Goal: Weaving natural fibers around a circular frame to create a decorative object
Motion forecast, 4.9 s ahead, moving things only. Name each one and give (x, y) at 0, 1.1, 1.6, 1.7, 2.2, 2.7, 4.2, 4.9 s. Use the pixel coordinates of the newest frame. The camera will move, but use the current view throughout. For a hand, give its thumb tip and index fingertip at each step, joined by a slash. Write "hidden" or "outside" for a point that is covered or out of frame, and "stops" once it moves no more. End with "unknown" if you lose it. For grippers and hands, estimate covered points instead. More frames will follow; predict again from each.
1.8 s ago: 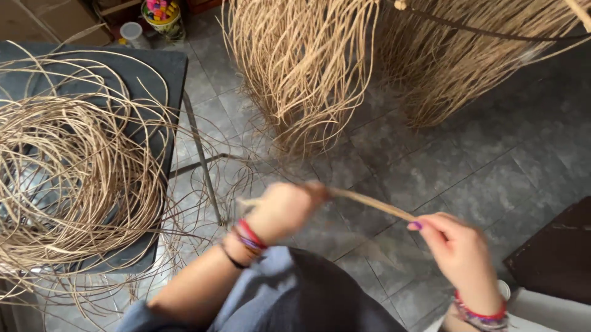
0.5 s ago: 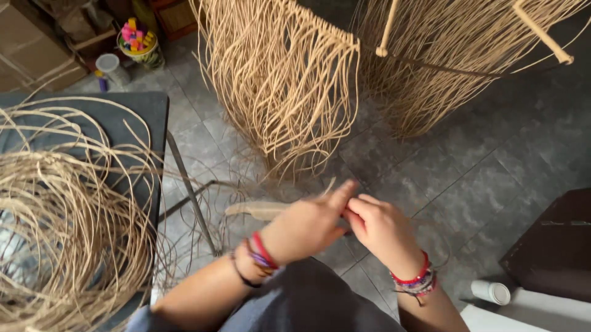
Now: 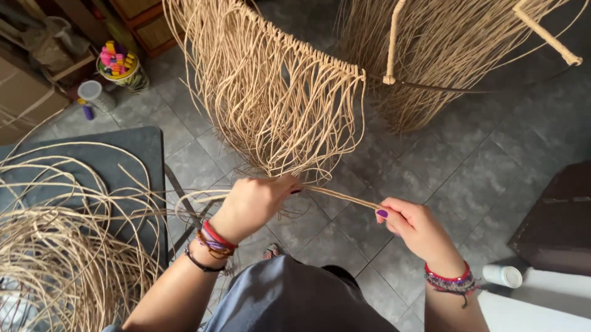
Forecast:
tan fiber strand: (323, 191) (365, 42) (355, 88) (361, 88) (373, 89) (375, 99) (366, 105) (354, 101)
left hand: (290, 190)/(292, 186) (378, 120)/(374, 84) (368, 114)/(359, 109) (367, 114)/(371, 121) (383, 110)/(384, 112) (373, 79)/(360, 60) (337, 78)/(347, 79) (283, 103)/(291, 90)
right hand: (383, 211)/(379, 224) (403, 36)/(391, 28) (365, 86)/(364, 59) (370, 101)/(378, 69) (385, 130)/(373, 119) (381, 113)/(380, 106) (362, 130)/(360, 128) (358, 118)/(351, 124)

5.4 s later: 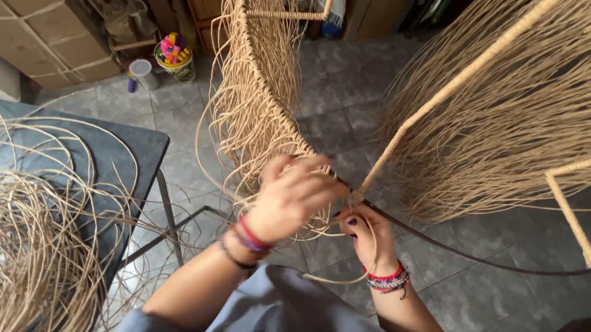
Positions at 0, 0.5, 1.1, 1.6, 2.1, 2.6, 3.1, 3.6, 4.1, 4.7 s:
tan fiber strand: (356, 207) (351, 197) (336, 193) (310, 162) (324, 157) (304, 179) (259, 186) (290, 192) hidden hidden
left hand: (328, 193)/(345, 189) (274, 196)/(286, 191) (316, 205)/(335, 178) (329, 128)/(328, 135) (335, 109)/(329, 121) (292, 186)/(297, 205) (263, 173)/(269, 187) (286, 188)/(315, 170) (257, 230)/(265, 212) (18, 307)/(19, 289)
right hand: (346, 217)/(341, 218) (356, 216)/(346, 215) (339, 203)/(326, 201) (326, 207)/(332, 202) (325, 206)/(317, 204) (317, 215)/(317, 210) (320, 181)/(327, 178) (328, 168)/(333, 163) (287, 230)/(281, 205) (57, 306)/(31, 293)

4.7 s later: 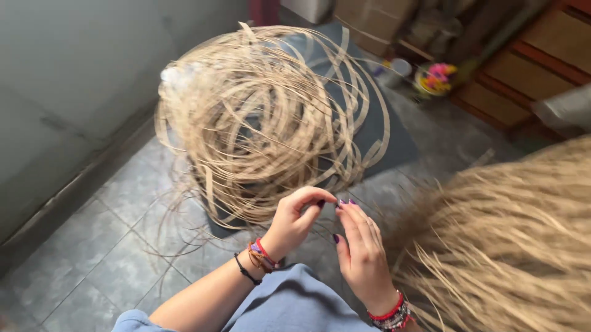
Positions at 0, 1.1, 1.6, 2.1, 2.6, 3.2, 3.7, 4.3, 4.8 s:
tan fiber strand: hidden (292, 153) (318, 136) (324, 144) (333, 143) (345, 162) (394, 230) outside outside
left hand: (319, 207)/(334, 200) (275, 158)/(278, 140) (259, 104)/(274, 106) (262, 92)/(275, 97) (302, 104)/(316, 113) (354, 161)/(360, 172) (390, 263)/(381, 280) outside outside
right hand: (341, 236)/(337, 211) (318, 119)/(303, 120) (365, 167)/(349, 163) (367, 174)/(365, 183) (374, 188)/(366, 197) (366, 222)/(359, 216) (401, 285)/(398, 259) outside outside

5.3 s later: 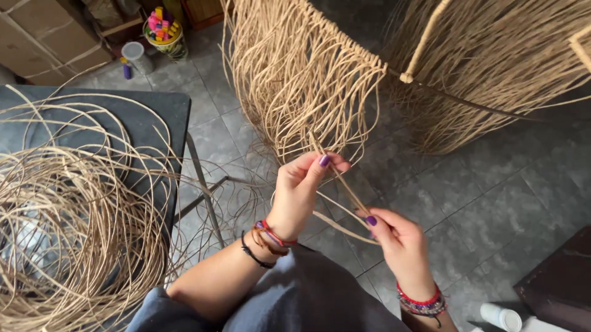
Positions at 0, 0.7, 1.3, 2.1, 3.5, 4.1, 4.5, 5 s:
tan fiber strand: (349, 192) (373, 177) (366, 178) (371, 211) (373, 182) (424, 138) (365, 41) (384, 95)
left hand: (331, 161)/(348, 169) (300, 156)/(295, 156) (311, 169)/(310, 170) (357, 210)/(360, 204) (333, 170)/(340, 168) (378, 153)/(389, 142) (391, 127)/(388, 84) (390, 125)/(381, 117)
right hand: (370, 219)/(360, 211) (473, 245)/(463, 240) (431, 222)/(422, 218) (386, 211)/(382, 212) (420, 207)/(411, 203) (493, 142)/(472, 139) (402, 54)/(397, 50) (394, 80)/(396, 86)

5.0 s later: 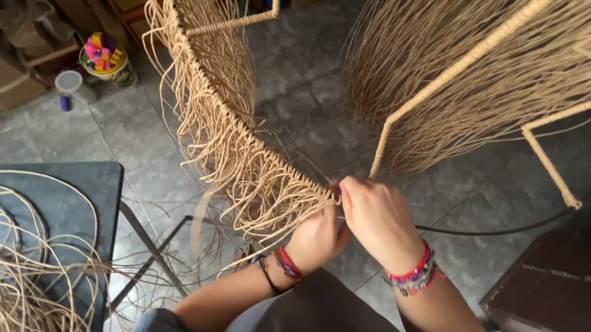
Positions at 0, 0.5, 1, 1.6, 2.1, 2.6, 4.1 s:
tan fiber strand: (336, 196) (352, 212) (351, 242) (338, 223) (331, 212) (326, 210) (273, 206)
left hand: (346, 222)/(336, 212) (350, 271)/(347, 263) (365, 214)/(352, 198) (244, 230)/(240, 238) (258, 207)/(277, 191) (238, 204)/(260, 194) (302, 186)/(302, 179)
right hand: (344, 191)/(347, 197) (357, 240)/(341, 232) (361, 239)/(360, 229) (341, 229)/(334, 230) (333, 221)/(324, 218) (331, 220)/(317, 214) (313, 219)/(316, 212)

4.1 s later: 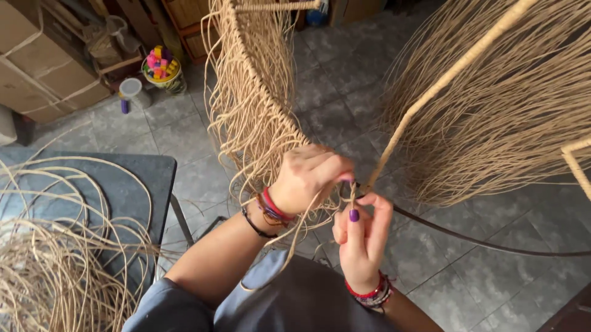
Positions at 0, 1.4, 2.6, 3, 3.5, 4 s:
tan fiber strand: (319, 196) (305, 219) hidden hidden hidden hidden
left hand: (350, 175)/(348, 171) (288, 222)/(295, 242) (313, 256)/(323, 232) (157, 331)/(163, 318) outside outside
right hand: (355, 212)/(357, 206) (346, 200)/(351, 188) (335, 238)/(327, 211) (190, 319)/(161, 312) (52, 327)/(31, 306) outside

